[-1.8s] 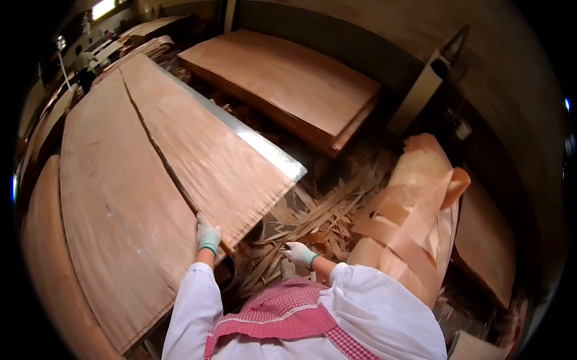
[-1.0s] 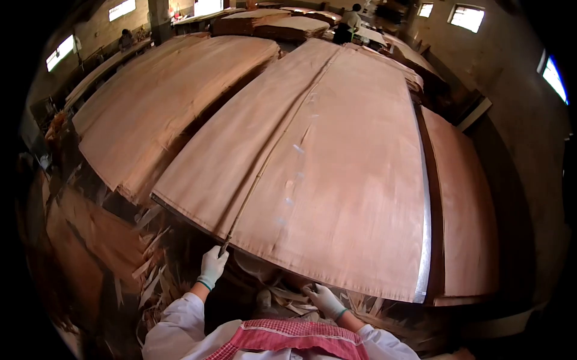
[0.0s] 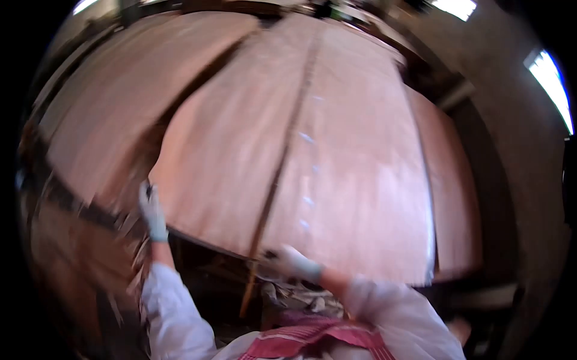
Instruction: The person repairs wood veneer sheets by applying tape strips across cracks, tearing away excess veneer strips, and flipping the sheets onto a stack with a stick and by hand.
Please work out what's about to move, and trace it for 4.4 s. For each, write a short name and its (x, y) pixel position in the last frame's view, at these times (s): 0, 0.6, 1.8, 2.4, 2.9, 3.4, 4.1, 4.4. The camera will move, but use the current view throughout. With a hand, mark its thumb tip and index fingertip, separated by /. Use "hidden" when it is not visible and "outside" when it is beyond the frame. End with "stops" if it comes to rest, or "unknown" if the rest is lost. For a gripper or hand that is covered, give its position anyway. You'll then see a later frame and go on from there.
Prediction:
long bamboo stick: (288, 144) (256, 263) (451, 283) (478, 281) hidden hidden hidden hidden
large wood veneer sheet: (302, 153) (333, 151) (426, 180) (454, 187) (470, 208) (476, 211) (478, 214) (473, 216)
small dark knife: (270, 256) (357, 243) (487, 244) (499, 245) (505, 250) (506, 251) (502, 247) (498, 249)
left hand: (156, 186)/(156, 182) (269, 286)/(273, 290) (395, 281)/(394, 273) (435, 247)/(429, 243) (450, 249)/(444, 249) (454, 254)/(451, 253) (468, 253)/(467, 253) (463, 259)/(461, 259)
right hand: (260, 257)/(262, 257) (347, 225)/(345, 228) (484, 241)/(480, 243) (497, 244)/(495, 247) (504, 249)/(503, 251) (504, 250)/(504, 251) (501, 247)/(502, 247) (497, 248)/(498, 248)

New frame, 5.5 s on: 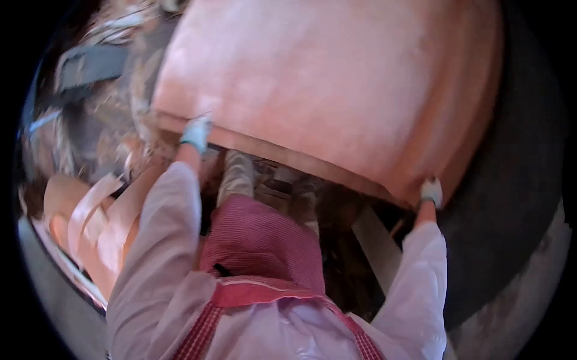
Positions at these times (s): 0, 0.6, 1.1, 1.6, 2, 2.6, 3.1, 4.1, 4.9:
long bamboo stick: (398, 226) (399, 209) (462, 176) (511, 143) (511, 98) hidden outside (387, 45) hidden
large wood veneer sheet: (316, 67) (360, 86) (397, 51) (419, 33) (433, 12) outside stops
small dark knife: hidden (426, 175) (417, 211) (447, 243) (445, 201) (244, 187) (224, 176) (268, 163) (105, 163)
left hand: (208, 113)/(210, 119) (210, 113)/(208, 118) (306, 162)/(307, 139) (300, 155)/(304, 138) (329, 159)/(325, 141) (174, 59)/(174, 84) (152, 289)/(150, 281) (161, 308)/(159, 299) (161, 312)/(163, 306)
right hand: (427, 177)/(432, 178) (424, 170)/(428, 175) (417, 207)/(418, 208) (450, 237)/(449, 241) (440, 206)/(435, 211) (225, 185)/(232, 166) (203, 117)/(205, 125) (262, 102)/(255, 113) (59, 116)/(71, 107)

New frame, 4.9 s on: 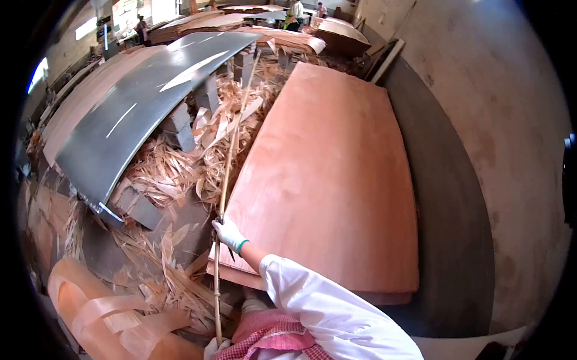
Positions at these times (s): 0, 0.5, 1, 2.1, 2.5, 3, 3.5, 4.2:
long bamboo stick: (225, 184) (257, 187) (162, 220) (54, 191) (42, 183) (40, 159) (39, 152) (48, 131)
large cracked wood veneer sheet: (90, 94) (90, 94) (90, 94) (90, 94) (90, 94) (90, 94) (90, 94) (55, 127)
small dark knife: (228, 249) (230, 254) hidden (65, 181) (52, 174) (44, 157) (46, 166) (51, 153)
left hand: (227, 340)/(225, 342) (179, 319)/(176, 320) (116, 291)/(116, 293) (43, 232)/(43, 233) (34, 208)/(33, 207) (33, 202)/(34, 204) (30, 184)/(30, 186) (34, 159)/(35, 161)
right hand: (213, 221)/(216, 222) (223, 230)/(222, 236) (160, 223)/(161, 227) (64, 174)/(64, 178) (52, 164)/(52, 166) (44, 155)/(45, 153) (46, 160)/(46, 161) (50, 153)/(52, 154)

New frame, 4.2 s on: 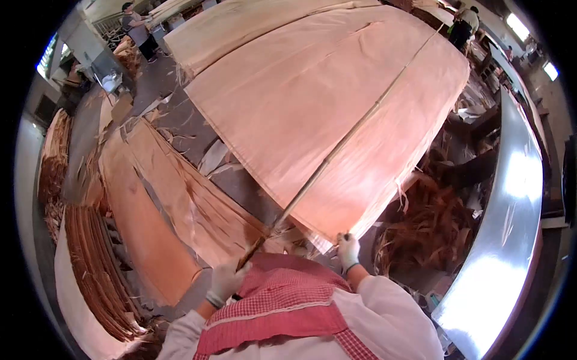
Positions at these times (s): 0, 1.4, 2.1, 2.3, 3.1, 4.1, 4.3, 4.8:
long bamboo stick: (341, 146) (319, 138) (255, 178) (253, 188) hidden (228, 143) (240, 159) (223, 145)
large cracked wood veneer sheet: (334, 112) (295, 108) (312, 64) (311, 67) (283, 80) (234, 61) (245, 57) (235, 44)
small dark knife: (346, 238) (365, 230) (263, 127) (248, 119) hidden (258, 105) (281, 106) (260, 108)
left hand: (249, 265)/(245, 265) (272, 196)/(272, 201) (254, 184)/(254, 181) (254, 198)/(255, 189) (255, 164)/(254, 181) (193, 103)/(201, 111) (187, 85)/(196, 88) (177, 39)/(182, 38)
right hand: (339, 233)/(341, 234) (352, 223)/(354, 228) (262, 130)/(266, 131) (245, 121)/(249, 124) (113, 49)/(110, 57) (262, 86)/(261, 92) (275, 101)/(271, 106) (254, 101)/(254, 109)

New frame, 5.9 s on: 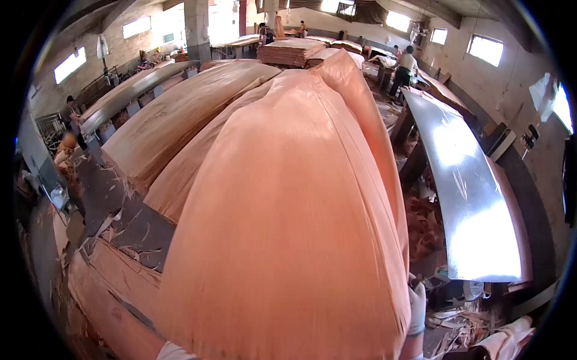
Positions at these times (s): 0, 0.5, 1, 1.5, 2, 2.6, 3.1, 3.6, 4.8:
long bamboo stick: hidden hidden hidden (517, 285) (524, 272) (518, 279) (515, 282) (516, 279) (527, 278)
large cracked wood veneer sheet: (293, 198) (412, 237) (454, 213) (485, 220) (494, 217) (491, 220) (492, 222) (492, 220) (503, 223)
small dark knife: hidden hidden hidden hidden (528, 248) (518, 259) (515, 262) (516, 261) hidden
left hand: (338, 232)/(343, 215) (518, 252)/(520, 239) (521, 242)/(523, 234) (530, 255)/(532, 249) (515, 264)/(517, 259) (494, 279)/(493, 279) (488, 277)/(488, 277) stops
right hand: (399, 283)/(395, 277) (479, 299)/(475, 296) (501, 255)/(498, 254) (519, 251)/(517, 251) (525, 247)/(524, 250) (515, 260)/(516, 262) (513, 261)/(513, 263) (515, 262)/(515, 263) (520, 294)/(521, 294)

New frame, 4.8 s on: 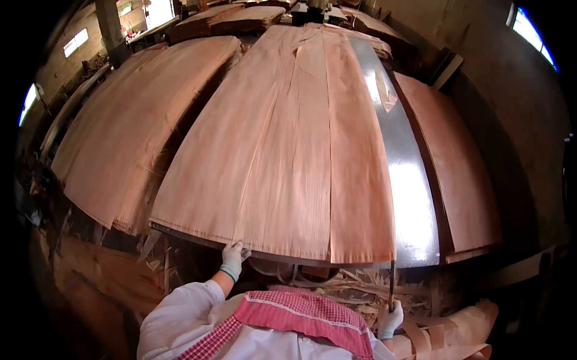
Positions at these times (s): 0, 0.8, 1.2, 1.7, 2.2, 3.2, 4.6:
long bamboo stick: (392, 279) (386, 275) (406, 270) (421, 151) (372, 161) (361, 183) (361, 183)
large cracked wood veneer sheet: (288, 144) (286, 143) (299, 139) (315, 139) (297, 149) (306, 175) (306, 175)
small dark knife: hidden (386, 291) (404, 279) (424, 281) (380, 245) hidden (324, 275)
left hand: (240, 242)/(240, 241) (240, 243)/(240, 242) (240, 243)/(239, 242) (240, 243)/(239, 242) (240, 242)/(240, 242) (289, 293)/(295, 289) (304, 296)/(307, 286)
right hand: (387, 306)/(390, 307) (382, 291)/(386, 292) (401, 279)/(404, 279) (420, 282)/(424, 282) (375, 243)/(379, 242) (341, 306)/(337, 300) (313, 285)/(310, 281)

